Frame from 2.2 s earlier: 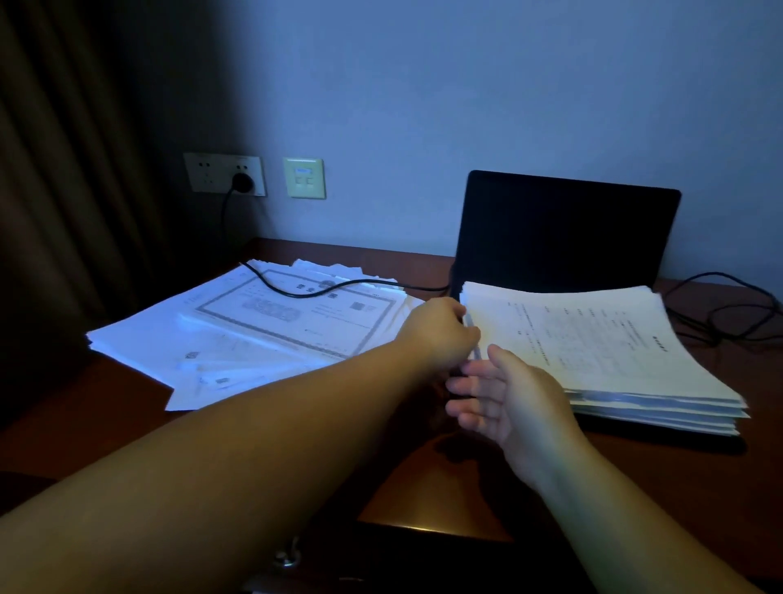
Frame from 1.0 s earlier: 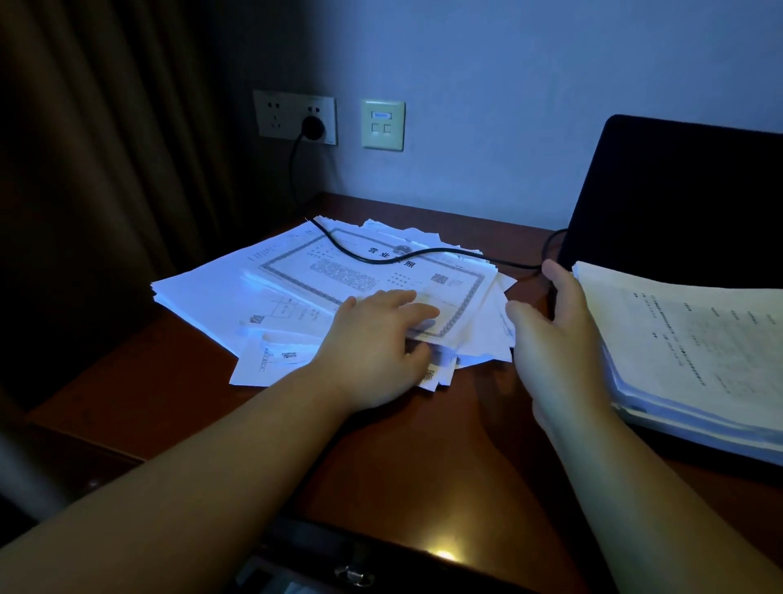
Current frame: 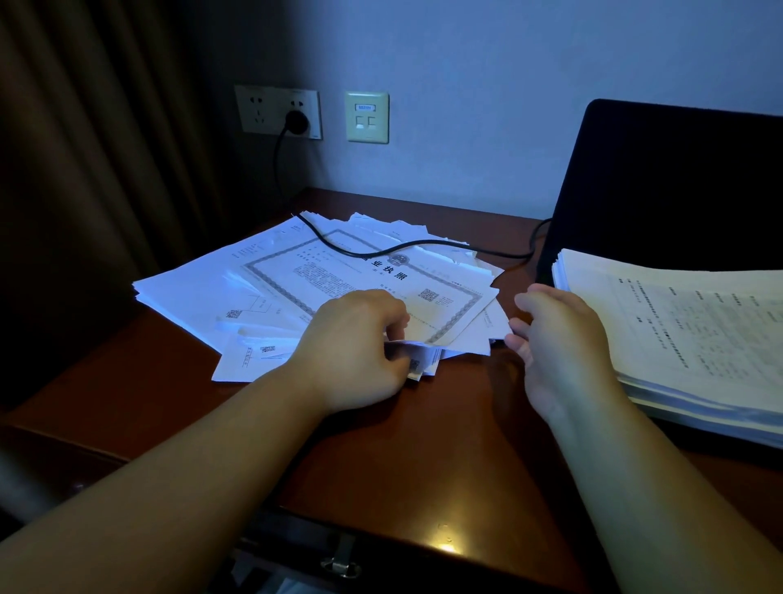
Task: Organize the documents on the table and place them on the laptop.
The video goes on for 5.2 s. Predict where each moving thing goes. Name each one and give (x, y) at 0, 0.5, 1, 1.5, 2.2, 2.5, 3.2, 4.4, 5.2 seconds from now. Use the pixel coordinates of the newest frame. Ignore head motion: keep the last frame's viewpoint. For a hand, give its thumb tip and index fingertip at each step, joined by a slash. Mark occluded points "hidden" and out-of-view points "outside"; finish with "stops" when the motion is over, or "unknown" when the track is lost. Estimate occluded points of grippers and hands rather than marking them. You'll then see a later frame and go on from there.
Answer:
sheaf of documents with business license: (367, 284) (379, 290) (395, 305) (424, 335) (451, 348) (459, 358) (438, 291) (506, 331) (478, 352)
left hand: (397, 353)/(400, 342) (394, 361)/(389, 357) (399, 367)/(400, 380) (405, 314)/(418, 307) (406, 249)/(397, 213) (366, 267)/(351, 258) (340, 272)/(341, 253) (345, 318)/(352, 290) (343, 311)/(354, 283)
right hand: (515, 296)/(524, 285) (507, 305)/(509, 287) (484, 309)/(479, 306) (536, 332)/(505, 282) (605, 293)/(585, 246) (602, 272)/(587, 232) (566, 303)/(551, 281) (610, 324)/(626, 297) (577, 335)/(582, 316)

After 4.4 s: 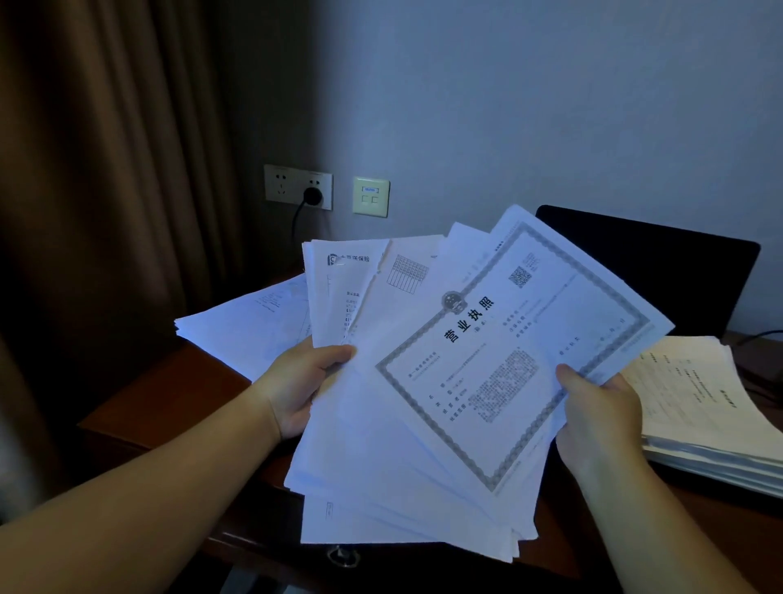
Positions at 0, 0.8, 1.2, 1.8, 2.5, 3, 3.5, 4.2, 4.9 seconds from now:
sheaf of documents with business license: (477, 374) (452, 389) (446, 396) (458, 389) (438, 415) (454, 403) (442, 413) (439, 411) (444, 424)
left hand: (353, 355)/(359, 333) (353, 348)/(362, 328) (370, 364)/(377, 333) (342, 346)/(349, 325) (352, 364)/(361, 329) (346, 359)/(350, 324) (347, 362)/(357, 332) (337, 348)/(362, 343) (356, 361)/(366, 343)
right hand: (550, 367)/(560, 347) (527, 374)/(529, 360) (512, 377)/(521, 353) (536, 375)/(547, 361) (503, 384)/(513, 366) (525, 388)/(531, 366) (507, 382)/(517, 362) (505, 387)/(520, 371) (502, 387)/(516, 364)

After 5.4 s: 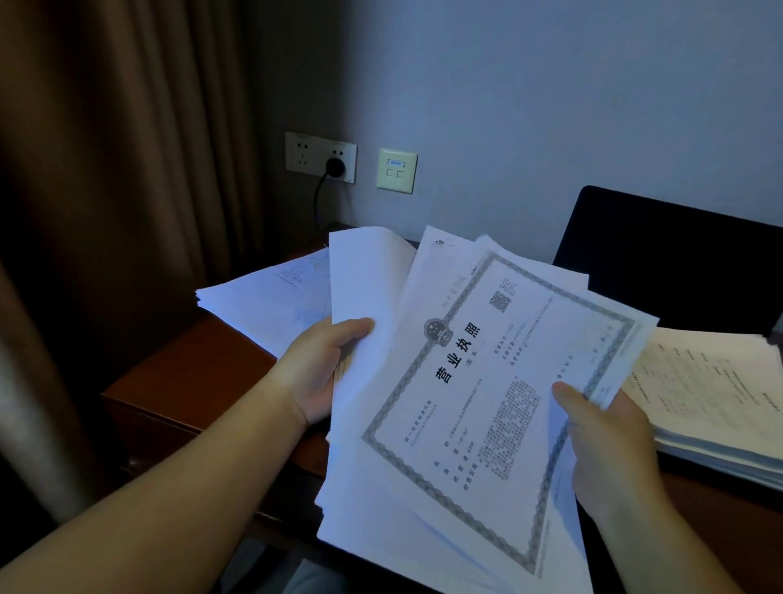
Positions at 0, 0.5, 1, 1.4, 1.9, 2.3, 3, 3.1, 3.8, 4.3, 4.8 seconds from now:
sheaf of documents with business license: (487, 408) (476, 410) (482, 403) (476, 410) (471, 405) (486, 389) (522, 382) (512, 383) (499, 401) (503, 398) (509, 392)
stapled white report with contents page: (365, 294) (359, 286) (363, 283) (359, 283) (350, 270) (361, 272) (357, 251) (357, 258) (357, 253) (355, 249) (342, 235)
left hand: (370, 331)/(386, 321) (378, 322)/(390, 319) (371, 328)/(383, 314) (371, 315)/(387, 318) (372, 316)/(403, 315) (378, 339)/(397, 313) (373, 318)/(380, 286) (384, 326)/(393, 299) (383, 306)/(396, 295) (388, 311)/(408, 296) (378, 288)/(389, 270)
right hand: (552, 382)/(575, 354) (544, 383)/(559, 356) (548, 381)/(562, 364) (540, 384)/(555, 360) (537, 383)/(541, 361) (549, 385)/(552, 366) (574, 394)/(578, 379) (568, 392)/(565, 376) (552, 389)/(568, 380) (556, 384)/(577, 383) (564, 390)/(579, 371)

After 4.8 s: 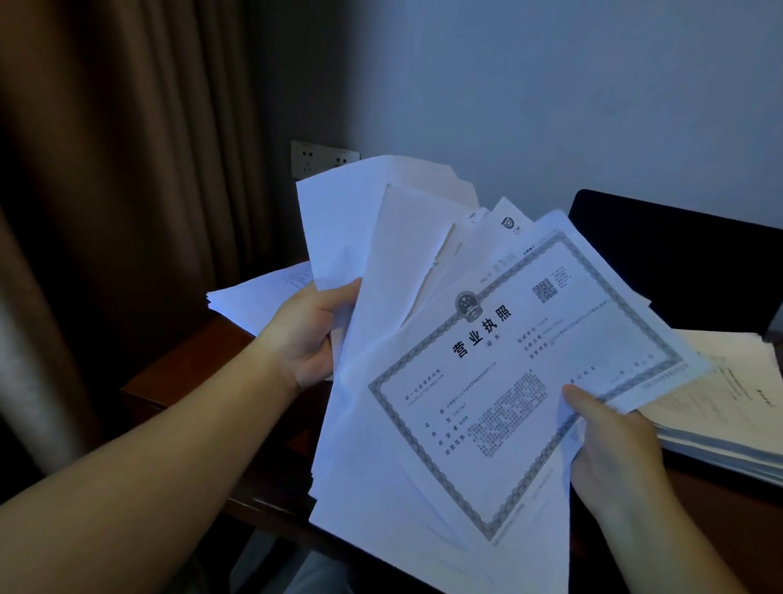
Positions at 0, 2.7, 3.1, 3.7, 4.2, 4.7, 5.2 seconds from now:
sheaf of documents with business license: (504, 387) (527, 376) (519, 377) (528, 391) (520, 419) stops
stapled white report with contents page: (345, 239) hidden (338, 295) (373, 293) (356, 315) (369, 170) (424, 195)
right hand: (559, 386)/(573, 367) (574, 386)/(569, 393) (564, 386)/(576, 366) (585, 399)/(599, 383) (582, 415)/(590, 407) (582, 415)/(592, 400) (585, 409)/(601, 400)

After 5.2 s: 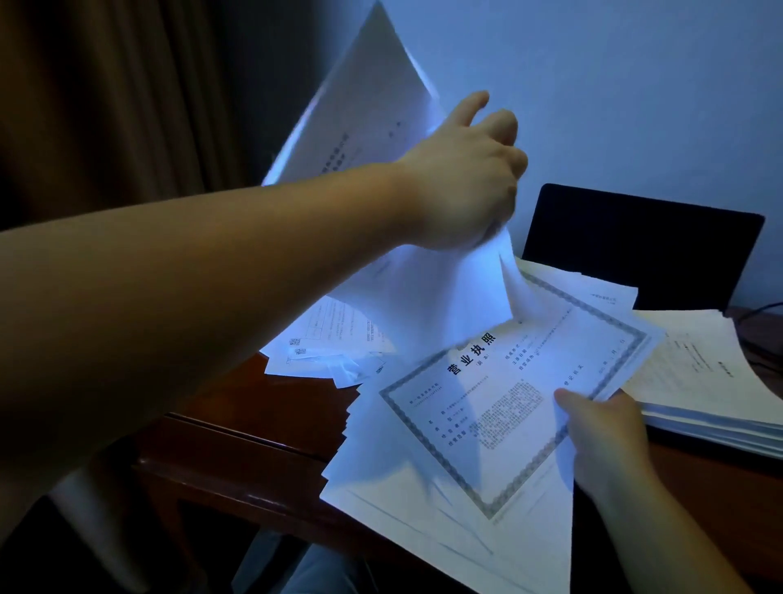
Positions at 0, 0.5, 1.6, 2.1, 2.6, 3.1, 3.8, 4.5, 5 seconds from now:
sheaf of documents with business license: (495, 398) (489, 454) (527, 361) (543, 335) (524, 263) (535, 225) (542, 230) (532, 242) (520, 285)
stapled white report with contents page: (385, 196) (467, 366) (461, 428) (481, 421) (477, 342) (495, 291) (514, 282) (508, 287) (513, 291)
left hand: (478, 201)/(469, 211) (550, 329)/(549, 341) (551, 512)/(562, 447) (437, 336)/(410, 303) (424, 288)/(421, 272) (427, 229)/(404, 198) (452, 239)/(432, 204) (445, 234)/(420, 203) (445, 259)/(430, 241)
right hand: (555, 388)/(570, 379) (552, 392)/(563, 374) (550, 391)/(556, 376) (561, 395)/(575, 369) (558, 303)/(565, 275) (588, 255)/(611, 225) (592, 253)/(642, 211) (629, 215)/(653, 182) (606, 250)/(618, 226)

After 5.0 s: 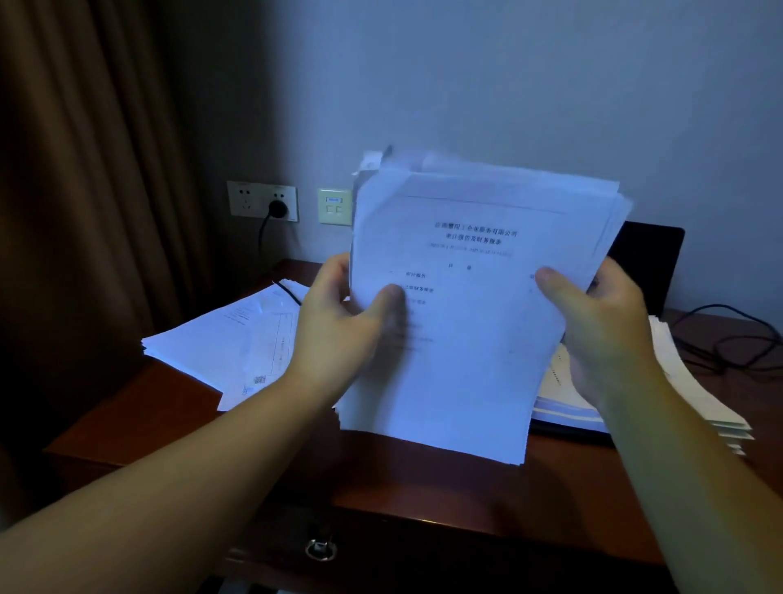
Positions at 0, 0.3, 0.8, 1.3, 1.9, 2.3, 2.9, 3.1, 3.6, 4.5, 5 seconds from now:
sheaf of documents with business license: (465, 306) (472, 292) (474, 293) (467, 305) (515, 337) (611, 323) (644, 349) (623, 352) (606, 358) (492, 345) (492, 345)
stapled white report with contents page: (459, 312) (465, 298) (473, 292) (466, 305) (513, 336) (608, 320) (642, 344) (620, 348) (605, 355) (501, 341) (501, 341)
left hand: (392, 285)/(377, 268) (389, 265)/(381, 257) (401, 315)/(391, 297) (404, 387)/(398, 373) (432, 364)/(434, 343) (480, 348)/(486, 337) (512, 352)/(528, 342) (504, 356)/(503, 352) (491, 346)/(491, 348) (296, 330)/(286, 297) (239, 314)/(250, 303)
right hand: (540, 269)/(549, 246) (536, 263)/(545, 239) (519, 299)/(527, 279) (499, 358)/(500, 335) (549, 353)/(540, 354) (574, 365)/(558, 363) (602, 350)/(580, 370) (586, 348)/(566, 366) (550, 368)/(525, 403) (316, 384)/(329, 309) (314, 393)/(317, 342)

